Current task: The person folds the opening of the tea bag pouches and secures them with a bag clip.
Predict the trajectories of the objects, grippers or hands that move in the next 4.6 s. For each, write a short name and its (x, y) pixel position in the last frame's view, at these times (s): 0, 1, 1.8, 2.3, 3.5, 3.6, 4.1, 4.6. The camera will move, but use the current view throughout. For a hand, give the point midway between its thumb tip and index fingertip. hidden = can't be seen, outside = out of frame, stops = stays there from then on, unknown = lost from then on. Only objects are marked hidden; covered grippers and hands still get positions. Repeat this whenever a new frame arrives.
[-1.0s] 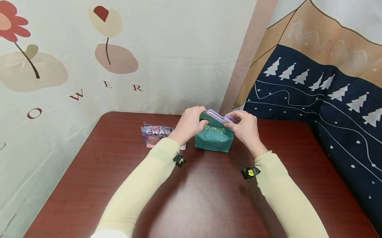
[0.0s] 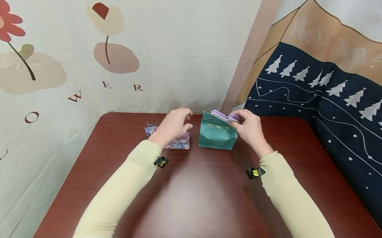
pink and purple patterned tea pouch: (175, 141) (168, 139) (166, 139) (168, 139) (170, 142) (170, 142) (169, 143) (170, 148)
left hand: (188, 121) (172, 131) (172, 130) (172, 131) (172, 132) (173, 132) (172, 132) (174, 136)
right hand: (226, 119) (231, 118) (202, 128) (189, 132) (181, 137) stops

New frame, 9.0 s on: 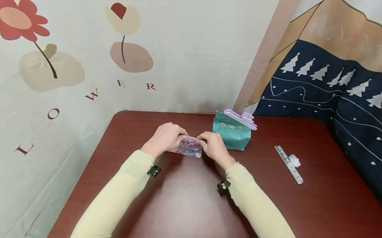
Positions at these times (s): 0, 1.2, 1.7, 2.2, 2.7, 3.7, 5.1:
right hand: (191, 141) (192, 141) (203, 144) (218, 146) (226, 148) (244, 150) (271, 152)

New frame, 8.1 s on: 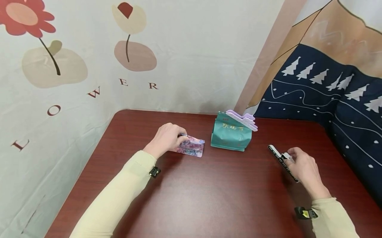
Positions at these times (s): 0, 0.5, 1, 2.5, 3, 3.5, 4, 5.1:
white bag clip: (284, 162) (276, 154) (266, 151) (231, 146) (224, 145) (219, 145) (215, 145) (213, 145)
right hand: (283, 157) (276, 154) (265, 154) (230, 149) (223, 148) (217, 147) (214, 146) (211, 146)

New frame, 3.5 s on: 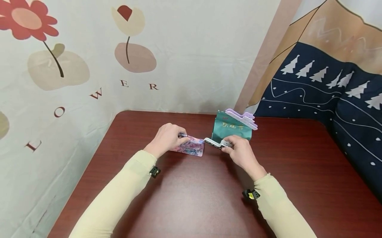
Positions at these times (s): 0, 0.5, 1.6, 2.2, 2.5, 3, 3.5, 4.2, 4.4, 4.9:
white bag clip: (218, 144) (215, 144) (213, 143) (211, 144) (209, 143) (207, 143) stops
right hand: (217, 146) (214, 145) (212, 145) (210, 145) (209, 145) (207, 144) (205, 144) stops

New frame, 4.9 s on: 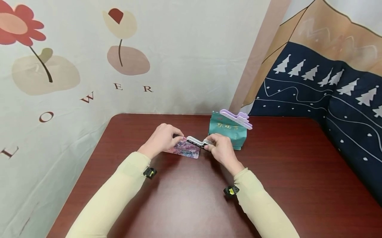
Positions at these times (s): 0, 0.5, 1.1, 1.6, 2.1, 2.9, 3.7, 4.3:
white bag clip: (201, 143) (199, 143) (198, 143) (196, 143) (192, 140) (190, 139) stops
right hand: (199, 144) (198, 144) (197, 144) (195, 144) (193, 142) (190, 140) stops

